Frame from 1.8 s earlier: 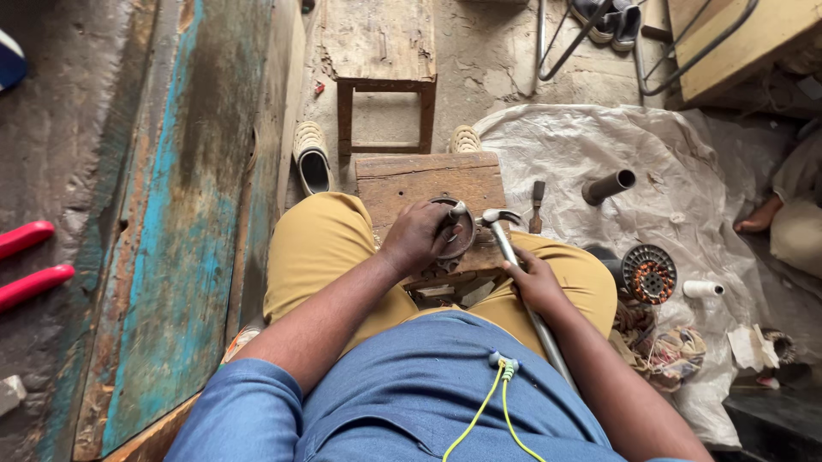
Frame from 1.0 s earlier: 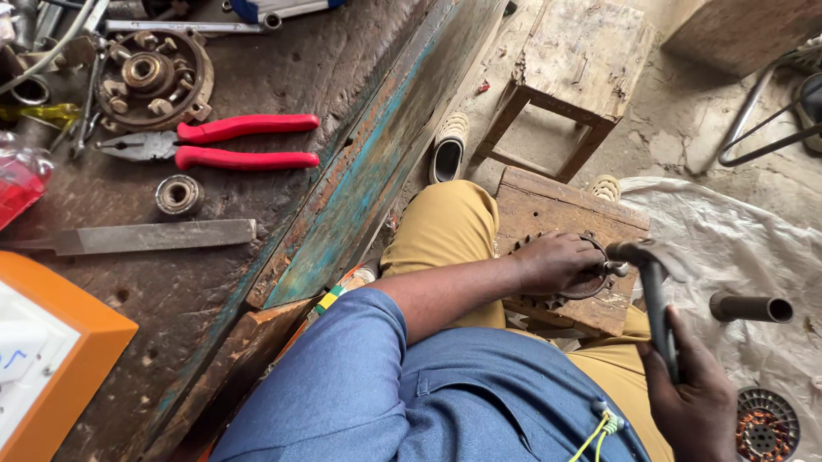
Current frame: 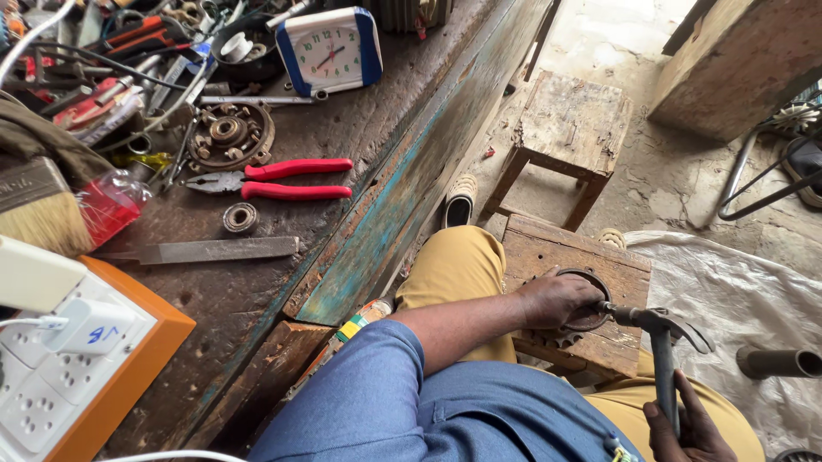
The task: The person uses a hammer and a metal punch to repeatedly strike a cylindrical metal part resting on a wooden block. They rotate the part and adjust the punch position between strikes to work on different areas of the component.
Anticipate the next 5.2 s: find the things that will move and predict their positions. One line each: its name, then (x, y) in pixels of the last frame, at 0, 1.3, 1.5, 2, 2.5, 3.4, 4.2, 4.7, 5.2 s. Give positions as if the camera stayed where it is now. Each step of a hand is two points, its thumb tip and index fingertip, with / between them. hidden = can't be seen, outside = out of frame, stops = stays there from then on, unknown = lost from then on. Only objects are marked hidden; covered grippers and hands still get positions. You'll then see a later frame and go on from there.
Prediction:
claw hammer with steel handle: (663, 364) (658, 374) (655, 372) (655, 376) (640, 386) (647, 390) (647, 401) (639, 395) (647, 393)
steel punch: (602, 308) (596, 311) (597, 312) (596, 314) (593, 318) (588, 317) (580, 323) (583, 316) (582, 315)
round rusty metal end cover: (581, 299) (584, 304) (585, 303) (586, 302) (582, 303) (580, 302) (583, 305) (589, 306) (592, 311)
left hand: (592, 318)/(604, 301) (599, 323)/(604, 304) (599, 323)/(600, 307) (593, 323)/(603, 308) (590, 325)/(597, 311) (585, 323)/(596, 311) (576, 328)/(591, 315) (580, 323)/(596, 309) (576, 322)/(595, 308)
right hand: (652, 409)/(683, 378) (645, 411)/(670, 374) (645, 413)/(667, 375) (644, 409)/(667, 372) (636, 406)/(644, 384) (643, 404)/(654, 385) (638, 410)/(654, 385) (631, 407)/(646, 376) (631, 402)/(648, 371)

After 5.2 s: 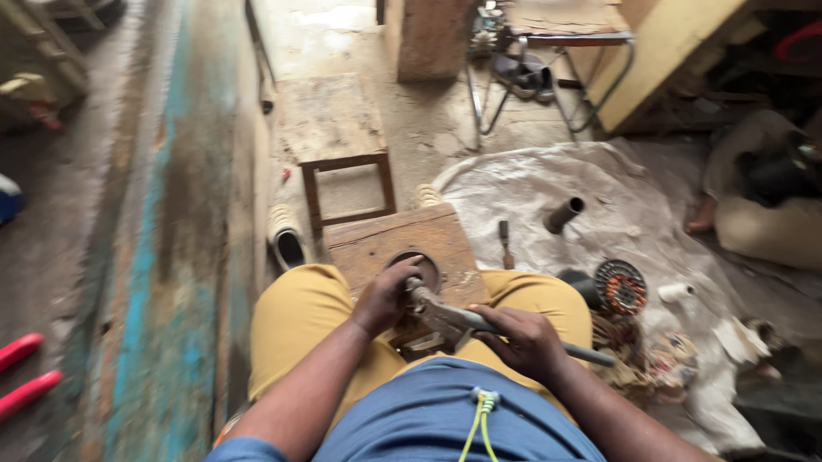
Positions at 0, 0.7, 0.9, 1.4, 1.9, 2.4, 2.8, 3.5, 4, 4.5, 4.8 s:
claw hammer with steel handle: (480, 322) (465, 322) (461, 322) (446, 320) (437, 309) (436, 298) (437, 290) (453, 284) (465, 275) (486, 281) (488, 285)
steel punch: (414, 284) (410, 278) (406, 280) (402, 279) (398, 275) hidden hidden (397, 272) (404, 261) (421, 271) (420, 271)
left hand: (414, 292)/(418, 272) (417, 284)/(423, 267) (413, 283)/(422, 268) (415, 282)/(413, 266) (411, 283)/(409, 269) (408, 289)/(409, 275) (407, 281)/(404, 264) (415, 277)/(408, 266) (422, 275)/(412, 268) (420, 282)/(419, 267) (420, 282)/(419, 266)
right hand: (476, 336)/(471, 305) (470, 342)/(466, 307) (472, 344)/(464, 309) (456, 337)/(447, 304) (446, 328)/(436, 295) (439, 316)/(432, 283) (438, 307)/(437, 278) (448, 297)/(451, 270) (470, 295)/(473, 272) (491, 300)/(489, 281) (492, 305)/(491, 286)

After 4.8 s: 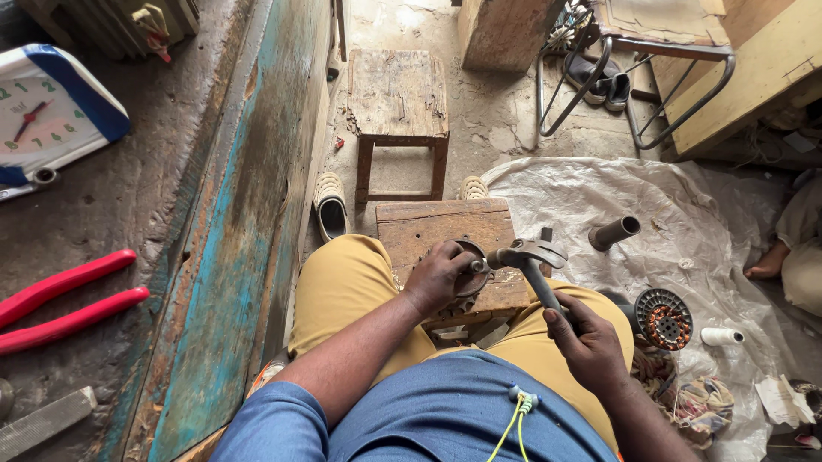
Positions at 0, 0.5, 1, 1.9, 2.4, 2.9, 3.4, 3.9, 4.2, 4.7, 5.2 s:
claw hammer with steel handle: (545, 294) (539, 300) (527, 303) (520, 311) (542, 309) (539, 300) (550, 314) (567, 329) (568, 326) (564, 323) (565, 320)
steel punch: (474, 266) (469, 265) (460, 267) (449, 258) (449, 248) (451, 248) (468, 244) (468, 240) (463, 244) (460, 246) (449, 249)
left hand: (472, 277)/(474, 261) (472, 273)/(470, 258) (469, 272)/(469, 254) (461, 268)/(458, 252) (466, 258)/(457, 245) (467, 256)/(453, 252) (476, 258)/(464, 242) (476, 247)/(458, 239) (471, 259)/(453, 246) (471, 256)/(458, 251) (460, 255)/(451, 253)
right hand: (546, 315)/(546, 296) (539, 318)/(543, 296) (528, 319)/(533, 296) (513, 324)/(515, 294) (544, 328)/(546, 307) (542, 323)/(541, 303) (560, 336)/(550, 321) (568, 342)/(561, 327) (570, 339)/(562, 324) stops

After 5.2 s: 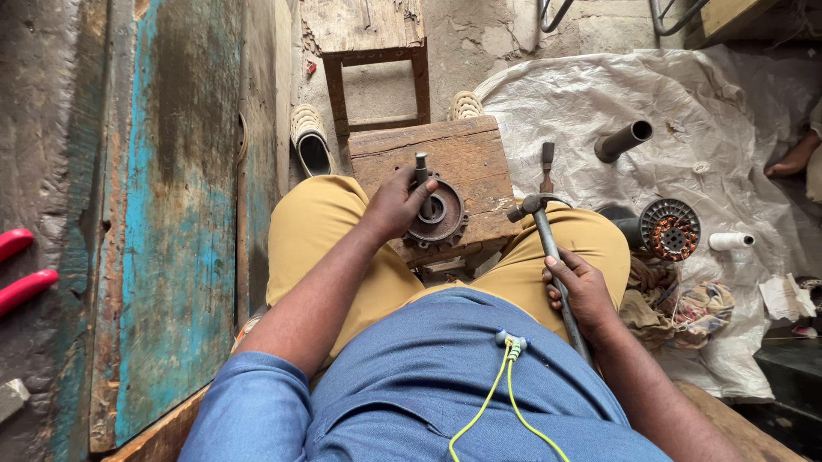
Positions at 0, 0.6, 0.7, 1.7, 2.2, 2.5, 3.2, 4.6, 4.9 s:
claw hammer with steel handle: (550, 245) (550, 245) (551, 244) (542, 245) (510, 214) (500, 215) (488, 225) stops
steel punch: (421, 178) (419, 179) (426, 181) (422, 185) (425, 179) (429, 180) (446, 200) (444, 194) (447, 192)
left hand: (432, 184)/(425, 182) (432, 181)/(428, 175) (436, 185)/(426, 181) (435, 189)/(424, 178) (435, 187)/(434, 168) (438, 193)/(435, 173) (428, 169)/(435, 160) (432, 176)/(440, 168) (431, 176)/(440, 168)
right hand: (550, 260)/(546, 246) (551, 261)/(546, 248) (551, 260)/(546, 247) (542, 261)/(538, 249) (501, 211)/(495, 206) (492, 193)/(504, 168) (460, 205)/(447, 191) (444, 191)/(446, 186) (454, 181)/(449, 184)

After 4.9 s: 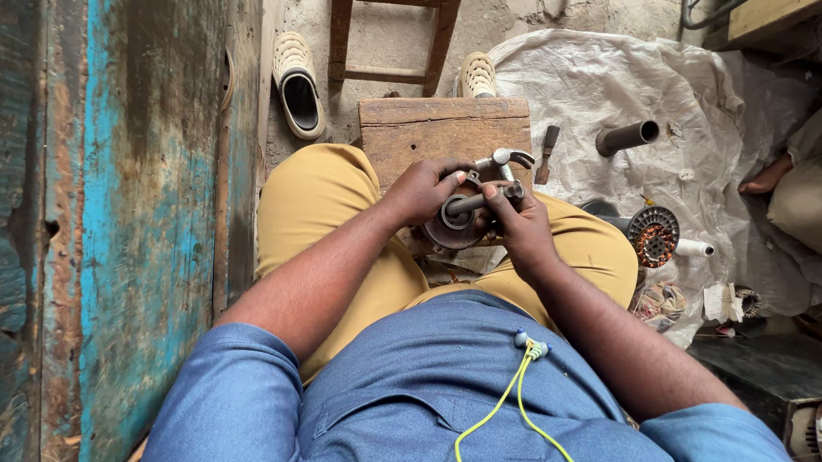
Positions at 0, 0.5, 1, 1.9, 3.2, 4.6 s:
steel punch: (480, 200) (472, 193) (477, 209) (470, 190) (570, 225) (572, 235)
left hand: (462, 177)/(472, 167) (464, 182)/(476, 170) (467, 182)/(478, 170) (464, 182)/(474, 169) (452, 188)/(452, 166) (335, 19)/(384, 20)
right hand: (492, 191)/(482, 191) (465, 211)/(476, 208) (483, 207)/(470, 201) (463, 185)/(464, 190) (608, 232)/(587, 216) (602, 239)/(577, 221)

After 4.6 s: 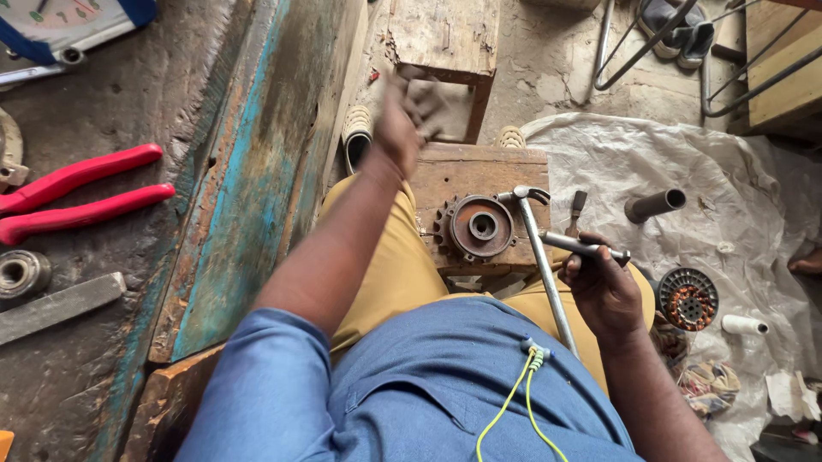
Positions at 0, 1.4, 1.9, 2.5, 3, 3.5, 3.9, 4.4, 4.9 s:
steel punch: (581, 248) (553, 260) (607, 266) (548, 281) (609, 283) (631, 307) (628, 295) (598, 295) (569, 262)
round rusty metal end cover: (482, 227) (483, 245) (526, 208) (545, 231) (510, 230) (565, 338) (526, 264) (483, 223) (488, 231)
left hand: (405, 75)/(436, 80) (484, 224)/(485, 212) (515, 211)/(529, 184) (525, 233)/(553, 212) (500, 209)/(507, 183) (532, 314)/(549, 270) (511, 235)/(518, 205) (470, 195)/(469, 196) (479, 206)/(474, 202)
right hand: (607, 250)/(584, 236) (546, 262)/(541, 254) (638, 246)/(608, 243) (535, 288)/(525, 291) (595, 277)/(590, 281) (620, 297)/(614, 297) (619, 284)/(613, 286) (591, 298)/(587, 280) (559, 264)/(560, 255)

